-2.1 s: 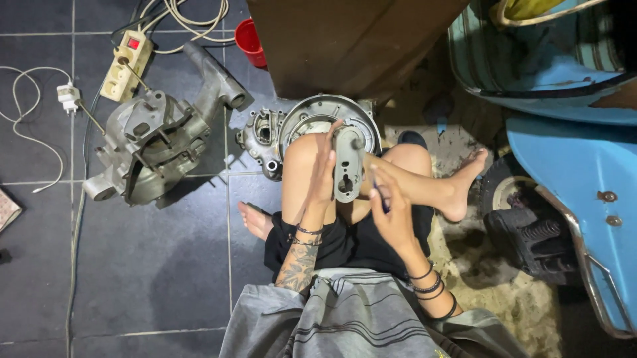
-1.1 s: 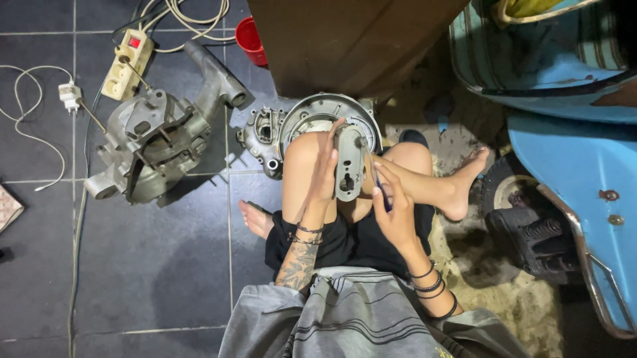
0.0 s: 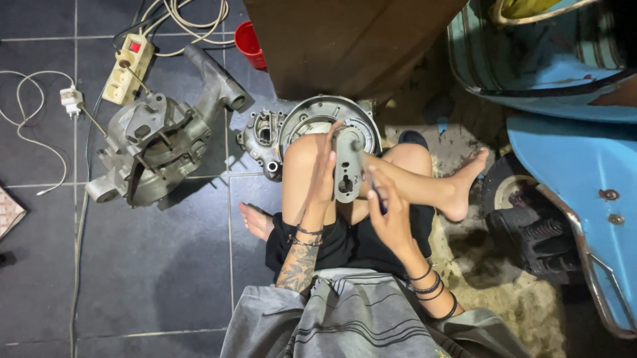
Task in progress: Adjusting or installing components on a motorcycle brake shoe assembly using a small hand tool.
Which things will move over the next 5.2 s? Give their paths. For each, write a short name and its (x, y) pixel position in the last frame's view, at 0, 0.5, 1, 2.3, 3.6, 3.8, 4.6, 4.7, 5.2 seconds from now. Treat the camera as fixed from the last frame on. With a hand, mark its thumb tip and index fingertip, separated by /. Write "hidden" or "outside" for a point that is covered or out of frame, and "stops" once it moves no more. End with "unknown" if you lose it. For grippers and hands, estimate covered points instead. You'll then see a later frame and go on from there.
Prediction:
small blue-handled brush tool: (376, 191) (376, 189) (368, 194) (376, 186) (362, 200) (371, 180) (371, 180) (378, 174) (400, 146)
left hand: (335, 151)/(339, 120) (335, 149)/(337, 119) (333, 149)/(334, 117) (334, 147)/(337, 116) (333, 149)/(336, 120) (337, 152)/(337, 122) (336, 152)/(341, 123) (336, 152)/(345, 122) (341, 151)/(356, 123)
right hand: (369, 192)/(370, 166) (371, 192)/(373, 168) (364, 198)/(363, 175) (370, 189)/(372, 163) (355, 204)/(356, 178) (363, 182)/(366, 156) (365, 183)/(367, 159) (372, 177)/(371, 154) (401, 148)/(391, 140)

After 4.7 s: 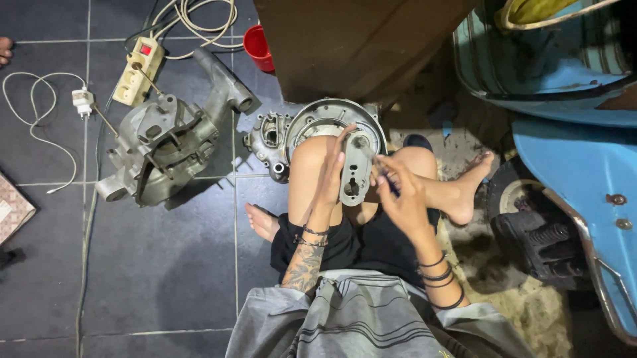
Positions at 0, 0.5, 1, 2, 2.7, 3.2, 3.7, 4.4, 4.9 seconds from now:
small blue-handled brush tool: (384, 176) (406, 148) (394, 157) (404, 154) (381, 182) (371, 196) (367, 192) (367, 194) (379, 174)
right hand: (378, 179)/(377, 156) (407, 150)/(397, 143) (395, 160)/(387, 155) (404, 159)/(399, 148) (377, 186)/(373, 167) (368, 202)/(366, 178) (362, 196)/(362, 173) (361, 200)/(363, 178) (381, 187)/(388, 170)

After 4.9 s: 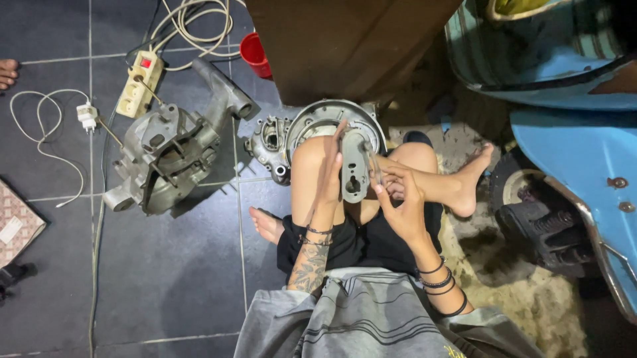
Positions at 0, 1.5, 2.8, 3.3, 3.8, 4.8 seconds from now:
small blue-handled brush tool: (377, 173) (377, 180) (378, 187) (378, 184) (383, 171) (396, 155)
left hand: (343, 150)/(345, 119) (343, 144)/(342, 122) (346, 148)/(343, 122) (348, 152)/(342, 124) (352, 152)/(346, 127) (330, 157)/(352, 131)
right hand: (379, 186)/(385, 169) (376, 185)/(373, 170) (376, 187)/(376, 174) (378, 185)/(377, 175) (388, 179)/(385, 165) (407, 158)/(398, 147)

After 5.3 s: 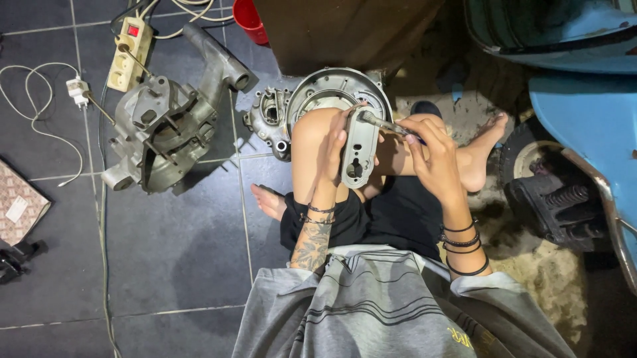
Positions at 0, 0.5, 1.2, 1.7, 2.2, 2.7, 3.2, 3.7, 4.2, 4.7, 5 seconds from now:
oval grey metal housing: (359, 148) (362, 149) (360, 138) (358, 137) (361, 134) (363, 125) (363, 129) (363, 135) (364, 141) (361, 139) (359, 141)
small blue-handled brush tool: (397, 130) (400, 129) (397, 160) (400, 173) (401, 174) (399, 157) (390, 156) (385, 172) (382, 163) (376, 165) (371, 173)
left hand: (338, 131)/(362, 103) (344, 131)/(362, 103) (346, 117)/(346, 96) (339, 123)/(351, 97) (342, 122)/(352, 100) (346, 114)/(344, 99) (345, 121)/(342, 102) (347, 122)/(345, 103) (355, 125)/(356, 95) (351, 118)/(351, 96) (343, 126)/(350, 102)
right hand: (406, 132)/(395, 118) (408, 131)/(398, 118) (403, 169)/(397, 154) (409, 181)/(399, 169) (408, 182)/(398, 170) (404, 164)/(397, 147) (393, 163)/(387, 148) (379, 178)/(375, 159) (385, 173)/(382, 143) (382, 178)/(376, 152) (374, 181)/(370, 156)

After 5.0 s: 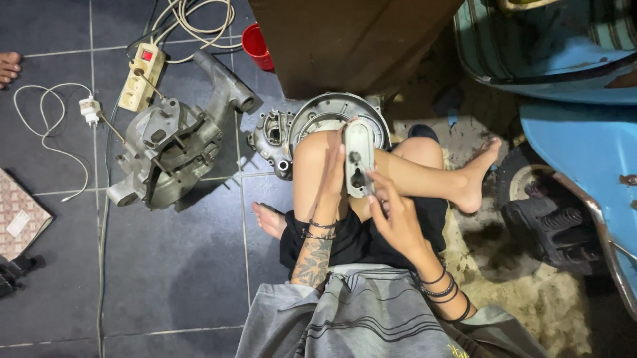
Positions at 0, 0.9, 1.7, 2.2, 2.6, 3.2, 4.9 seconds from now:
small blue-handled brush tool: (371, 189) (383, 171) (368, 187) (374, 186) (402, 160) (396, 159) hidden
left hand: (344, 145)/(351, 122) (353, 150)/(357, 123) (337, 145)/(354, 133) (344, 143)/(353, 120) (355, 149)/(362, 122) (349, 148)/(363, 118) unknown
right hand: (374, 197)/(370, 173) (383, 178)/(384, 151) (368, 194)/(365, 171) (373, 193)/(370, 171) (398, 168)/(395, 149) (394, 163)/(390, 155) (370, 164)/(372, 155)

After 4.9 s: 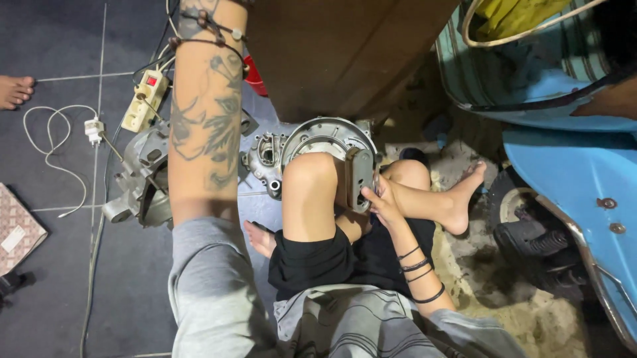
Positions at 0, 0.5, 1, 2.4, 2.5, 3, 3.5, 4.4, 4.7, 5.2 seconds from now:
oval grey metal housing: (358, 180) (357, 180) (357, 182) (341, 185) (344, 184) (336, 176) (355, 182) stops
small blue-handled brush tool: hidden hidden hidden (378, 167) (372, 175) (384, 159) (378, 189) (385, 186) (376, 195) (379, 187)
right hand: (362, 186)/(365, 178) (359, 188)/(362, 176) (361, 189)/(363, 178) (370, 170)/(363, 165) (363, 179)/(358, 174) (366, 165)/(367, 160) (373, 190)/(371, 183) (378, 191)/(372, 177) (370, 198)/(363, 184) (375, 191)/(365, 179)

